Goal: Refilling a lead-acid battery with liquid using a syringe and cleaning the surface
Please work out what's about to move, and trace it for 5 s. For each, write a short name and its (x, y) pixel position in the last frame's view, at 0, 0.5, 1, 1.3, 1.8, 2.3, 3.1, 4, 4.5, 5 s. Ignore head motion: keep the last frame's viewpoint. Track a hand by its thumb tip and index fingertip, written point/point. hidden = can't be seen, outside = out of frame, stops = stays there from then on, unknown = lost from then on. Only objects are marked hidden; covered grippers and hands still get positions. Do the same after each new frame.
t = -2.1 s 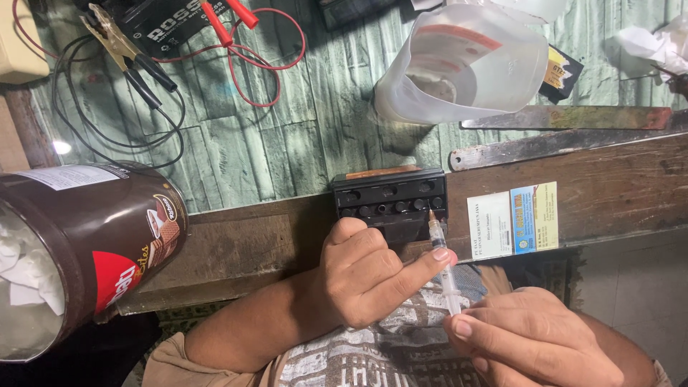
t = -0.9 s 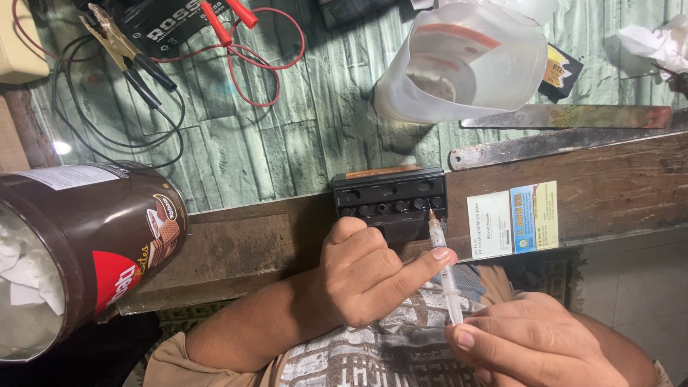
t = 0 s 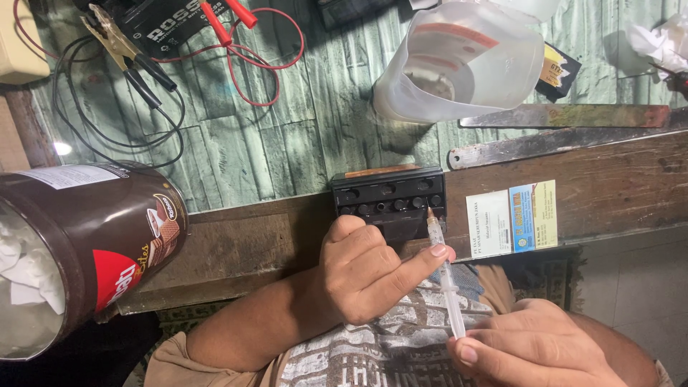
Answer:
clear plastic syringe: (446, 275) (446, 276) (445, 276) (445, 277) (445, 277) (447, 279) (456, 278) (673, 192) (653, 12) (621, 7)
left hand: (441, 247)/(443, 243) (443, 248)/(442, 242) (436, 250)/(443, 242) (436, 252)/(443, 243) (440, 249)/(444, 245) (443, 249)/(444, 246) (431, 263)/(447, 243) (336, 244)/(320, 206) (329, 225)/(320, 198) (323, 221)/(320, 197)
right hand: (458, 359)/(464, 341) (456, 364)/(466, 348) (456, 371)/(461, 355) (454, 363)/(464, 360) (463, 369)/(465, 361) (456, 379)/(464, 366) (488, 323)/(474, 267) outside/(682, 201) (683, 21)/outside (629, 14)/outside

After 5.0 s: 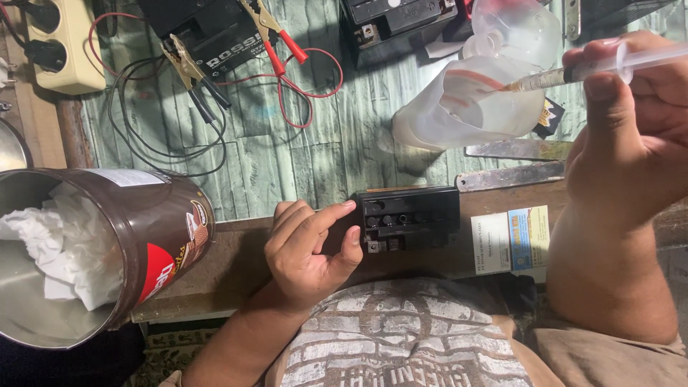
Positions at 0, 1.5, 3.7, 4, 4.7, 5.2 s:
clear plastic syringe: (597, 68) (576, 80) hidden (465, 319) (399, 279) (400, 280)
left hand: (355, 226)/(351, 206) (338, 222)/(350, 207) (329, 196)/(340, 186) (385, 282)/(372, 270) (401, 267)/(392, 254) (401, 261)/(391, 250)
right hand: (603, 73)/(602, 53) (582, 86)/(655, 45) unknown

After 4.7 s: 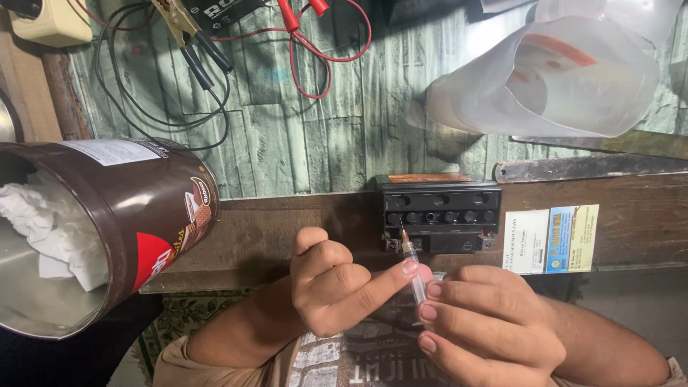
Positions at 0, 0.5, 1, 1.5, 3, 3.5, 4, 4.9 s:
clear plastic syringe: (418, 288) (419, 288) (419, 294) (418, 294) (419, 292) (424, 300) (440, 313) (439, 308)
left hand: (421, 273)/(413, 260) (422, 264)/(412, 257) (421, 262)/(411, 259) (420, 260)/(411, 258) (421, 253)/(412, 250) (424, 262)/(416, 260) (449, 278)/(440, 275) (446, 274)/(434, 271)
right hand: (435, 329)/(431, 335) (441, 332)/(426, 337) (434, 353)/(434, 358) (431, 373)/(439, 359) (461, 365)/(452, 374) (440, 337)/(448, 324) (461, 343)/(458, 341) (450, 376)/(458, 366)

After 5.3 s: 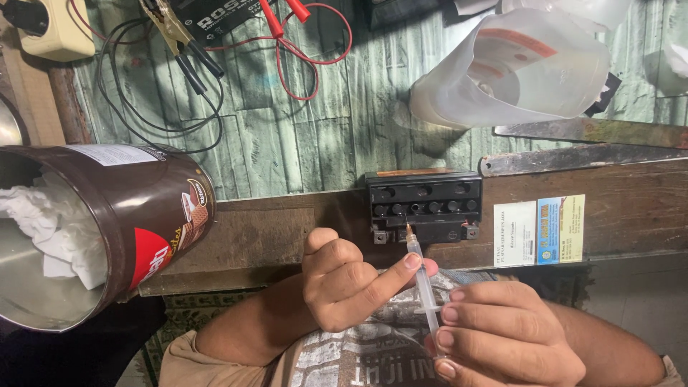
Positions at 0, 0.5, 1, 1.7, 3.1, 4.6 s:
clear plastic syringe: (425, 290) (428, 290) (536, 286) (549, 226) (535, 236) (535, 229)
left hand: (430, 263)/(417, 258) (430, 267)/(421, 259) (438, 300)/(412, 245) (465, 250)/(441, 246) (508, 340)/(507, 260) (531, 323)/(499, 311)
right hand: (433, 346)/(437, 357) (424, 322)/(441, 341) (562, 331)/(607, 342) (585, 238)/(622, 243) (560, 260)/(599, 265) (575, 251)/(606, 253)

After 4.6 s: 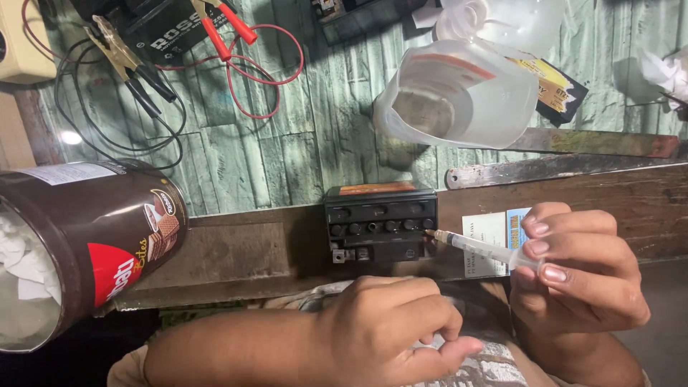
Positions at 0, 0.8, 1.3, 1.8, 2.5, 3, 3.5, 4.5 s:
clear plastic syringe: (490, 250) (491, 246) (496, 251) (499, 250) (502, 250) (505, 251) stops
left hand: (475, 351)/(445, 338) (424, 268)/(420, 210) (455, 243)/(457, 235) (456, 237)/(450, 237) stops
right hand: (527, 275)/(555, 277) (527, 265)/(555, 265) (530, 270)/(557, 278) (541, 273)/(563, 274) (546, 272)/(572, 278) (550, 274)/(579, 280) (554, 274)/(579, 283) (564, 276)/(587, 285)

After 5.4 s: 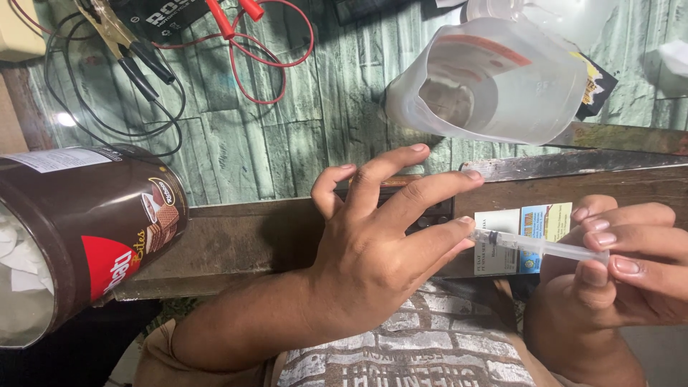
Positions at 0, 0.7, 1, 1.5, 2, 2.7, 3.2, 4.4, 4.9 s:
clear plastic syringe: (529, 244) (528, 242) (527, 241) (527, 242) (526, 243) (527, 245) (527, 245) (528, 242) (587, 245)
left hand: (471, 229)/(468, 230) (467, 229)/(464, 232) (467, 229)/(463, 230) (467, 230)/(464, 232) (465, 231)/(462, 233) (467, 229)/(461, 233) (465, 228)/(461, 235) (472, 229)/(461, 233) (472, 300)/(443, 227)
right hand: (598, 267)/(617, 273) (603, 259)/(619, 266) (608, 258)/(622, 268) (614, 265)/(626, 276) (621, 265)/(623, 273) (631, 272)/(636, 279) (639, 270)/(643, 282) (505, 247)/(657, 261) (588, 248)/outside

